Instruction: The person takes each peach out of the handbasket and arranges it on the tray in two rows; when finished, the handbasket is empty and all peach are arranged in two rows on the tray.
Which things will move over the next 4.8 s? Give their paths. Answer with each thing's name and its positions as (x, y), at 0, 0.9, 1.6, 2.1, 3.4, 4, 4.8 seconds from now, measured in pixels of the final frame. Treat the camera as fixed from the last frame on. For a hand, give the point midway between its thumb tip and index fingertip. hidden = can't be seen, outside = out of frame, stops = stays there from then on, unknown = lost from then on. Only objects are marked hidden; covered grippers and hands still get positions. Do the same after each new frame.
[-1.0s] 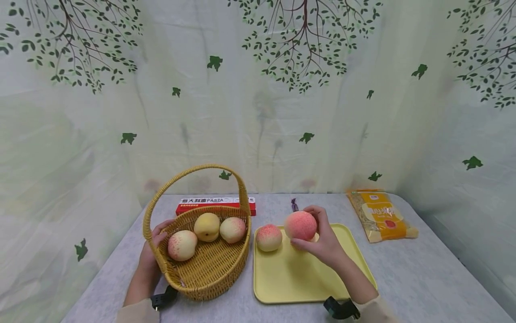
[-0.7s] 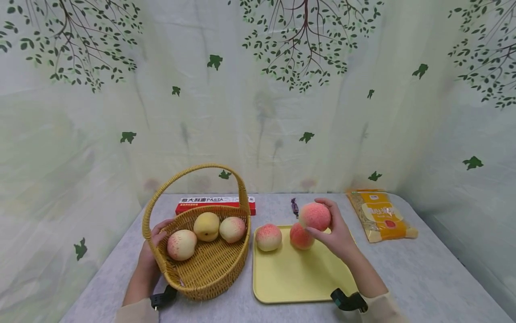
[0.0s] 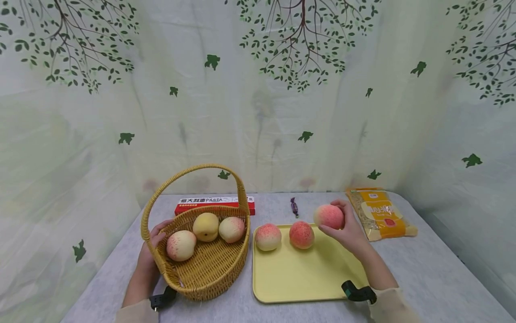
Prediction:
pink peach: (329, 218) (333, 230) (332, 233) stops
right hand: (318, 214) (322, 226) (322, 229) (320, 229) (325, 222) (320, 217) (291, 222)

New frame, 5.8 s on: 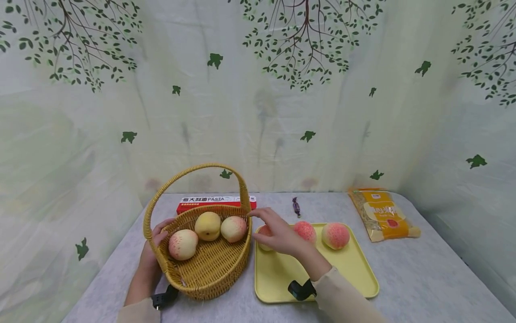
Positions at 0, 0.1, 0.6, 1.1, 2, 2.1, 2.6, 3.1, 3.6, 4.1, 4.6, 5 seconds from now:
right hand: (242, 225) (241, 225) (237, 225) (234, 225) (225, 227) (225, 227) (223, 233) (222, 235) (223, 231) (222, 229) (225, 224) (229, 223)

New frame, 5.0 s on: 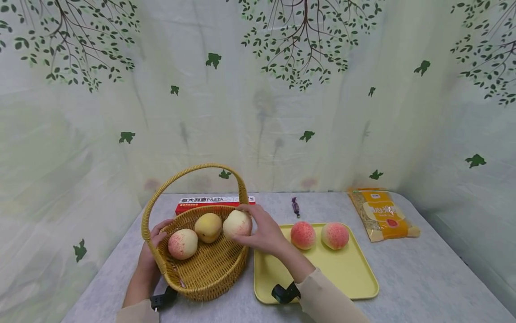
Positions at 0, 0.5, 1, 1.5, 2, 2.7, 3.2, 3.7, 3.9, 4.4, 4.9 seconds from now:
cream peach with pink blush: (237, 226) (241, 233) (250, 240) (259, 251) (265, 260) (272, 270) (275, 269) (278, 270) (277, 270) (274, 268) (270, 269)
right hand: (228, 223) (230, 232) (238, 237) (246, 247) (250, 258) (255, 267) (259, 267) (261, 267) (260, 263) stops

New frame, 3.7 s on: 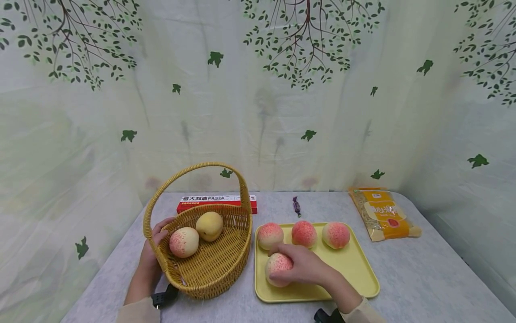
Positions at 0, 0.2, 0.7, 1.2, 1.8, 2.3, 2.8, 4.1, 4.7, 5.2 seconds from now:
right hand: (262, 266) (261, 262) (258, 262) (257, 262) (256, 264) (258, 265) (259, 263) (237, 239) (229, 229) (223, 222)

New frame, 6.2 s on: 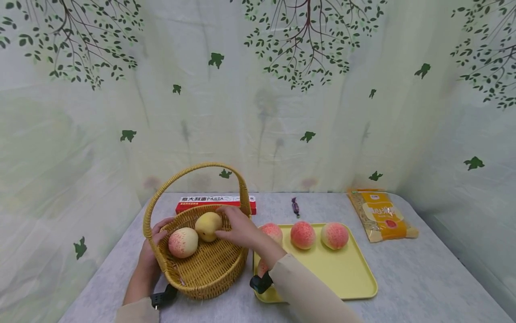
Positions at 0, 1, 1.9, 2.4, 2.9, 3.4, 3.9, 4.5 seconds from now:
yellow peach: (208, 226) (209, 226) (207, 229) (207, 230) (207, 235) (209, 245) (217, 239) (236, 236)
right hand: (209, 220) (201, 219) (199, 226) (198, 227) (199, 233) (200, 242) (206, 239) (224, 234)

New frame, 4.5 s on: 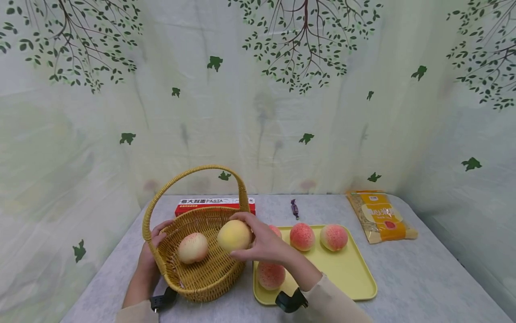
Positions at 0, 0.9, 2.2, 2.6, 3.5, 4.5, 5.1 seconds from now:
yellow peach: (235, 238) (264, 240) (300, 257) (305, 262) (307, 266) stops
right hand: (223, 236) (252, 238) (286, 254) (290, 259) (292, 266) (293, 263) (293, 260)

